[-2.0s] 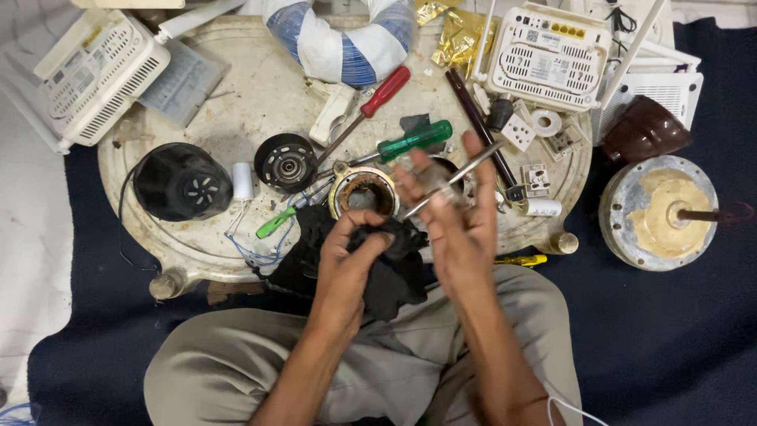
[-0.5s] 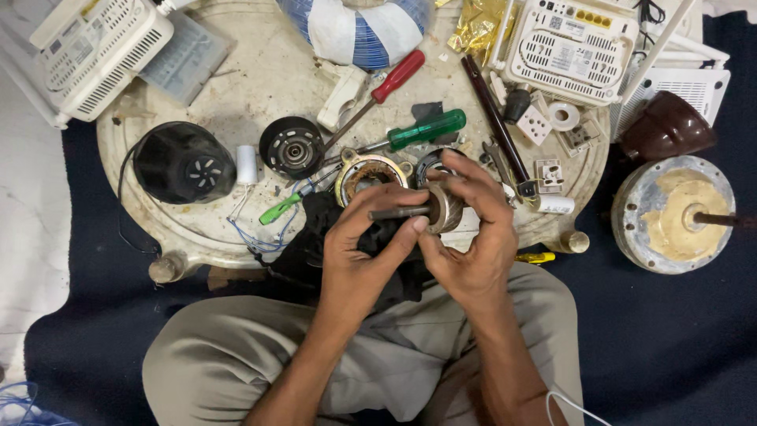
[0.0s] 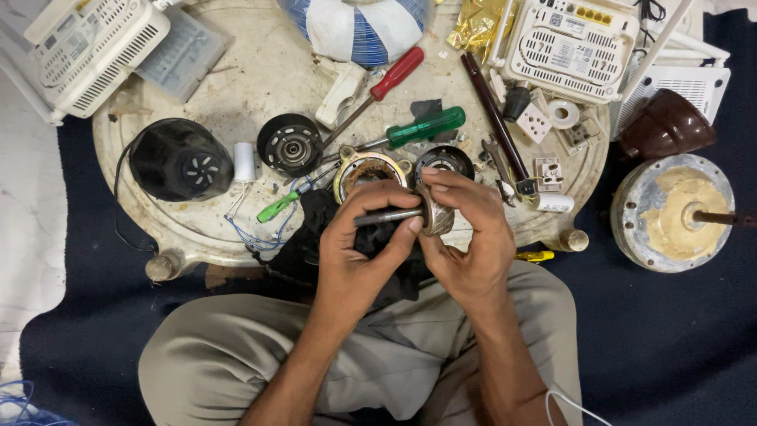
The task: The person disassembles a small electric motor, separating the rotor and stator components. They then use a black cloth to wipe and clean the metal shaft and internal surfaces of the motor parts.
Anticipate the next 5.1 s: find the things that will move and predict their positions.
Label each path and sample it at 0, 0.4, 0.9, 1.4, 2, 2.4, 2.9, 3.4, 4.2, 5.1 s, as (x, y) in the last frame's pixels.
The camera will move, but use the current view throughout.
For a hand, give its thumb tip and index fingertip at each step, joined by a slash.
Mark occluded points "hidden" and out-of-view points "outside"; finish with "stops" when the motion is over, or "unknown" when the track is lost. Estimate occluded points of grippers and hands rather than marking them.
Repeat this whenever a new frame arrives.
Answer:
left hand: (417, 224)/(409, 201) (423, 228)/(411, 200) (421, 233)/(404, 205) (422, 235)/(401, 202) (421, 238)/(401, 207) (425, 235)/(402, 206) (420, 234)/(401, 206) (416, 235)/(400, 202) (410, 234)/(396, 201) (406, 236)/(396, 203)
right hand: (416, 213)/(445, 191) (420, 218)/(449, 189) (408, 226)/(446, 196) (413, 223)/(450, 190) (407, 227)/(442, 194) (409, 226)/(444, 193) (411, 224)/(444, 193) (416, 222)/(442, 191) stops

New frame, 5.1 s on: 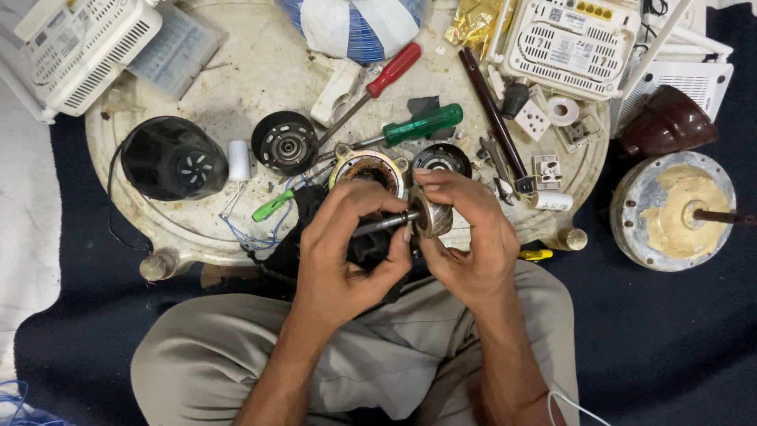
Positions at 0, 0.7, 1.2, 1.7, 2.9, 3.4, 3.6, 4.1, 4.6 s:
metal motor rotor with shaft: (431, 213) (427, 215) (429, 214) (427, 202) (420, 195) stops
black cloth: (352, 248) (352, 248) (352, 248) (361, 251) (373, 257) (374, 258) (374, 257) (369, 263) (368, 260)
left hand: (403, 235)/(393, 202) (402, 234)/(392, 203) (406, 237)/(391, 201) (323, 190)/(332, 175) (390, 212)/(395, 190) (385, 220)/(385, 183) (372, 215)/(366, 172) (401, 203)/(402, 185) (397, 202)/(393, 186)
right hand: (418, 216)/(439, 186) (418, 220)/(432, 191) (419, 218)/(436, 189) (420, 210)/(434, 176) (417, 212)/(426, 170) stops

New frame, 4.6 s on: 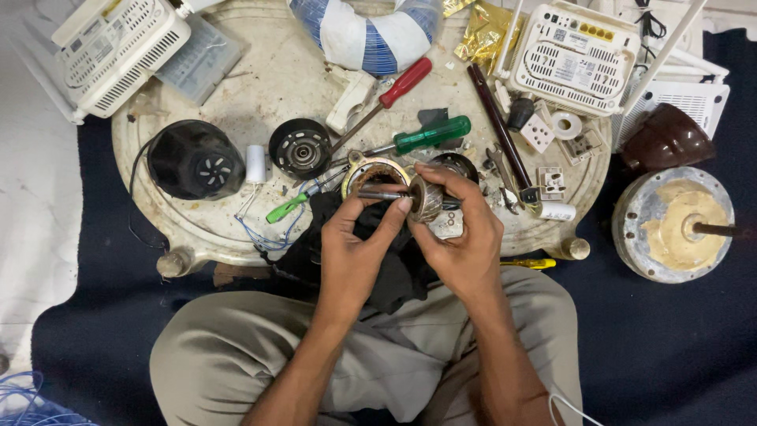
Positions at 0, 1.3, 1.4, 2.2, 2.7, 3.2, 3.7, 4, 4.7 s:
metal motor rotor with shaft: (425, 199) (431, 199) (431, 200) (423, 205) (425, 198) (429, 196) (426, 199) (442, 196) (432, 198)
left hand: (404, 206)/(401, 191) (400, 211)/(393, 190) (401, 210)/(394, 190) (400, 207)/(390, 188) (396, 201)/(386, 180) (399, 205)/(394, 180) (392, 201)/(384, 178) (401, 210)/(397, 188) (411, 210)/(408, 190)
right hand: (411, 213)/(434, 173) (416, 211)/(440, 172) (416, 212)/(441, 174) (407, 218)/(413, 184) (410, 209)/(412, 179) (412, 208)/(424, 167) (403, 213)/(454, 154) (416, 204)/(462, 173) (409, 208)/(445, 180)

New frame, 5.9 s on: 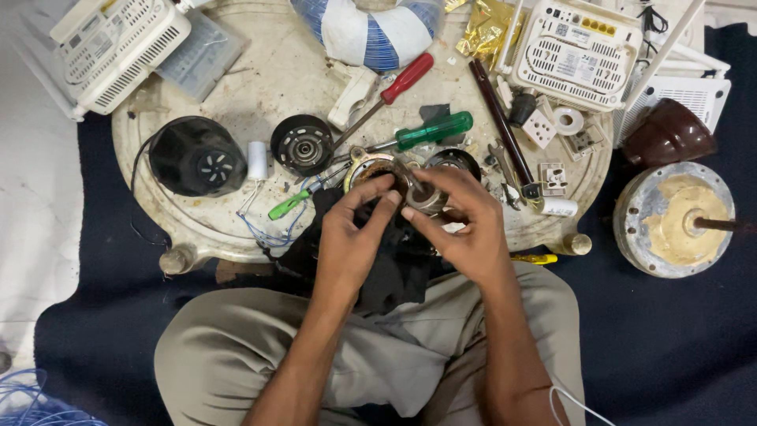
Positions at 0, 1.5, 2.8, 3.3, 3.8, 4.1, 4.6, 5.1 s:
metal motor rotor with shaft: (425, 196) (435, 200) (408, 189) (429, 207) (473, 215) (468, 216) (455, 223) (464, 216)
black cloth: (376, 260) (376, 260) (376, 260) (376, 260) (376, 260) (376, 260) (376, 260) (359, 275)
left hand: (394, 199)/(391, 182) (429, 249)/(422, 233) (404, 223)/(397, 216) (423, 230)/(415, 217) (433, 244)/(428, 222) (429, 242)/(421, 214) (423, 257)/(404, 209) (348, 199)/(318, 183)
right hand: (410, 214)/(419, 171) (441, 205)/(431, 184) (420, 182)/(409, 177) (417, 208)/(430, 191) (457, 211)/(484, 210) (455, 211)/(477, 214) (443, 213)/(457, 202) (388, 208)/(414, 196)

